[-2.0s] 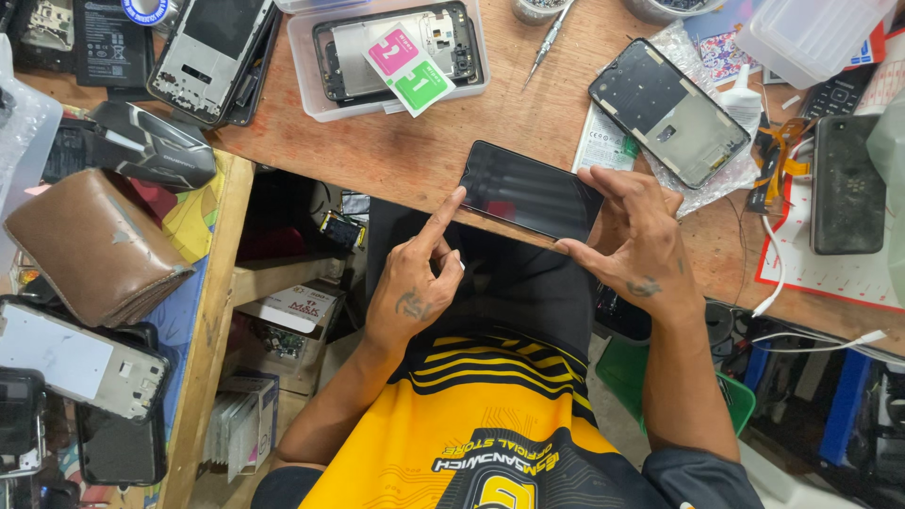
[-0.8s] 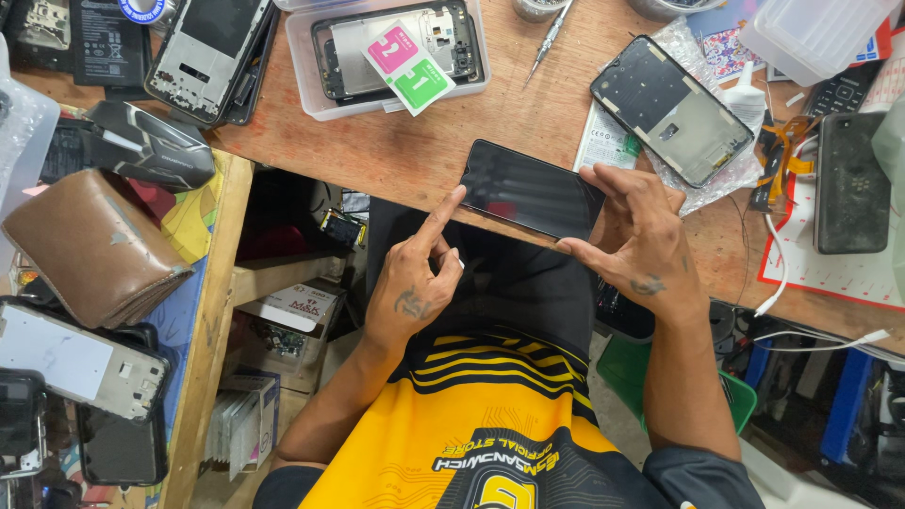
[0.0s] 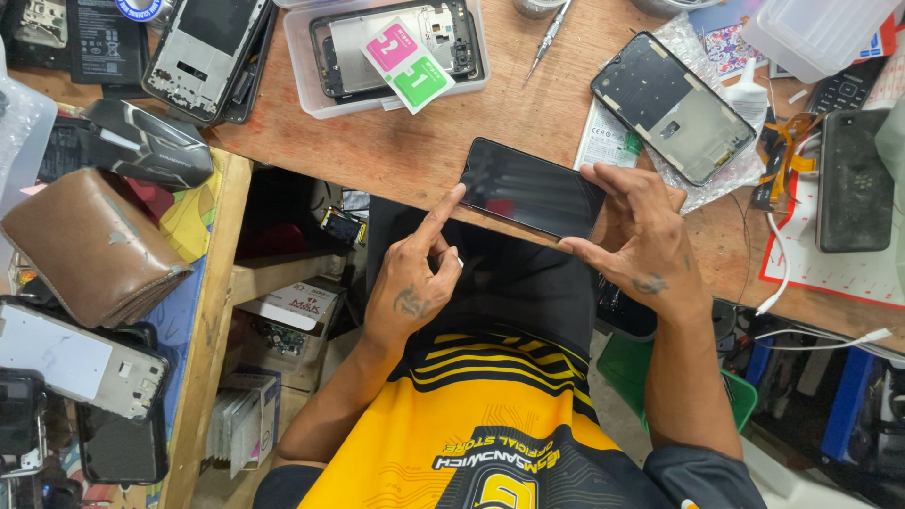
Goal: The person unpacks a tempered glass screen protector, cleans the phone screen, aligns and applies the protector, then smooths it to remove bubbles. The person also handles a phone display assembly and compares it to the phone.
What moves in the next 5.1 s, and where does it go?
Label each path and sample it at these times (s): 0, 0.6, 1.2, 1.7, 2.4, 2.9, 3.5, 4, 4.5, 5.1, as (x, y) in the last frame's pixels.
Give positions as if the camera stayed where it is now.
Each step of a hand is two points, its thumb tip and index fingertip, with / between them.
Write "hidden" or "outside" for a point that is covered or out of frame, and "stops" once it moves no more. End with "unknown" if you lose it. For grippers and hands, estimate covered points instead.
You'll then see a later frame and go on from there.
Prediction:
black phone display assembly: (532, 189) (532, 189) (532, 189) (532, 189) (532, 189) (532, 189) (529, 184) (526, 187) (530, 199) (542, 150)
clear backing film with white tab: (457, 283) (457, 283) (504, 321) (605, 287) (666, 269) hidden hidden hidden hidden hidden
left hand: (452, 254)/(456, 182) (452, 251)/(455, 179) (505, 307)/(507, 221) (359, 153)/(358, 131) (248, 141)/(238, 115) (418, 149)/(426, 89) (449, 174)/(446, 105) (463, 170)/(448, 110) (498, 168)/(502, 163) (485, 183)/(483, 160)
right hand: (560, 244)/(599, 166) (592, 240)/(642, 160) (562, 345)/(566, 257) (638, 291)/(630, 279) (645, 278)/(682, 247) (552, 277)/(568, 231) (505, 228)/(526, 129) (507, 226)/(539, 117) (513, 237)/(557, 123) (574, 202)/(578, 164)

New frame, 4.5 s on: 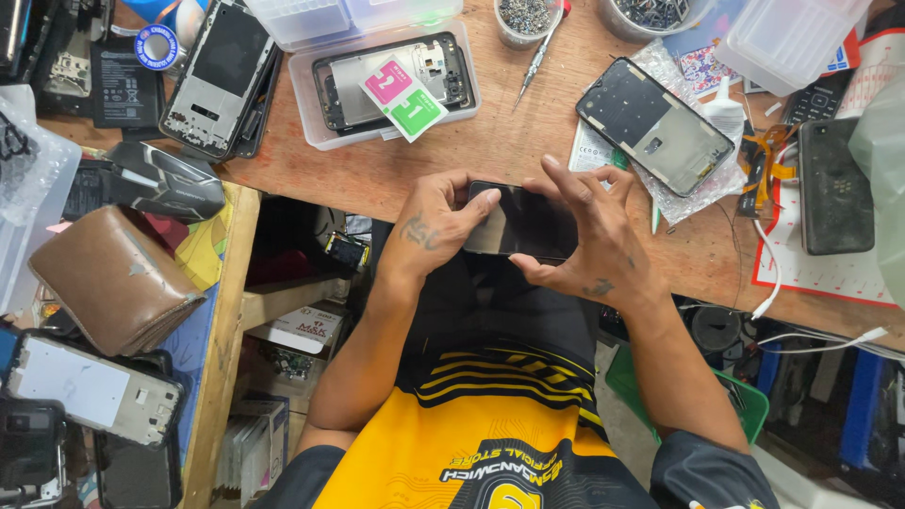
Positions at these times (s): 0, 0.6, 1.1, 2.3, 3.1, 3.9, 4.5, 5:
black phone display assembly: (529, 222) (539, 175) (542, 194) (522, 227) (522, 238) (527, 248) (513, 261) (564, 177)
left hand: (497, 194)/(500, 189) (485, 210)/(482, 188) (488, 231)/(494, 211) (489, 215)/(486, 214) (482, 173)/(478, 161) (497, 181)/(500, 172) (516, 192)/(520, 184) (478, 199)/(488, 189)
right hand: (514, 259)/(548, 154) (571, 224)/(572, 188) (554, 219)/(556, 195) (540, 237)/(532, 215) (538, 243)/(529, 223) (546, 262)/(535, 230) (533, 274)/(537, 264) (569, 198)/(576, 163)

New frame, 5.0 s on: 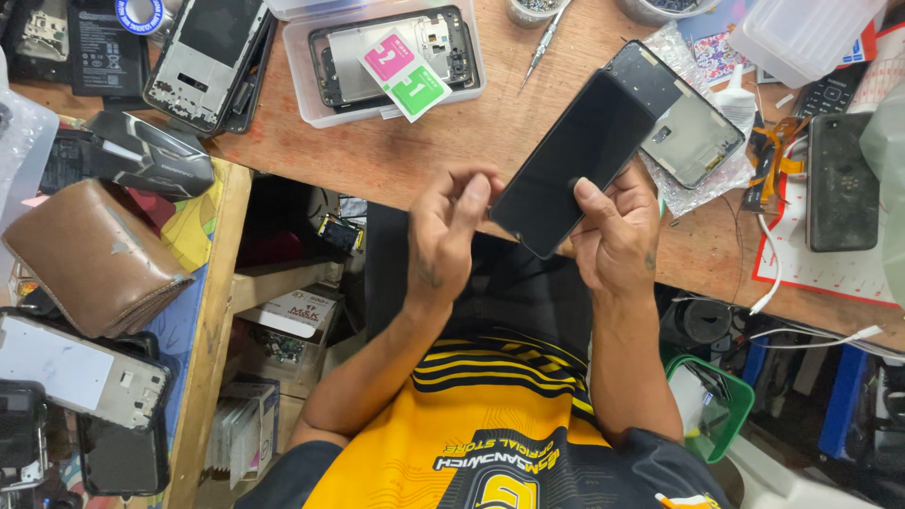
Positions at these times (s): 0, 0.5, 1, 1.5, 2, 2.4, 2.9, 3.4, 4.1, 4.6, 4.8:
black phone display assembly: (574, 164) (609, 154) (614, 170) (599, 154) (619, 170) (614, 172) (602, 155) (527, 240) (518, 240) (541, 213) (539, 213)
left hand: (487, 183)/(496, 173) (525, 205)/(527, 203) (521, 199)/(522, 200) (524, 203)/(525, 199) (527, 199)/(532, 199) (525, 196)/(526, 202) (487, 203)/(509, 206) (476, 196)/(506, 197) (499, 209)/(522, 208) (492, 187)/(490, 160) (514, 207)/(516, 173)
right hand: (580, 185)/(588, 150) (586, 172)/(613, 139) (581, 190)/(609, 164) (586, 178)/(592, 152) (587, 190)/(611, 164) (582, 192)/(606, 166) (591, 182)/(602, 151) (532, 233)/(558, 228) (592, 257)/(512, 227) (551, 266)/(549, 197) (536, 264)/(549, 192)

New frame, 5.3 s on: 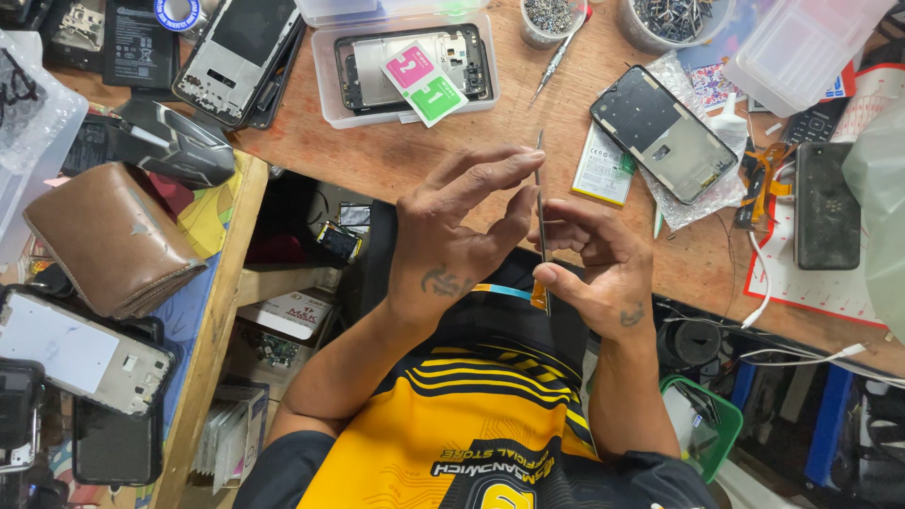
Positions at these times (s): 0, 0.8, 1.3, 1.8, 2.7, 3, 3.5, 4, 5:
left hand: (528, 194)/(533, 154) (520, 193)/(529, 157) (520, 192)/(519, 166) (513, 194)/(506, 183) (518, 185)/(523, 151) (513, 178)/(522, 150) (520, 188)/(527, 154) (524, 188)/(530, 159) (473, 157)/(481, 179)
right hand: (537, 271)/(557, 204) (528, 271)/(545, 204) (526, 267)/(553, 200) (521, 261)/(560, 201) (530, 270)/(553, 206) (534, 272)/(549, 211) (537, 274)/(547, 211) (536, 275)/(547, 213) (555, 274)/(554, 210)

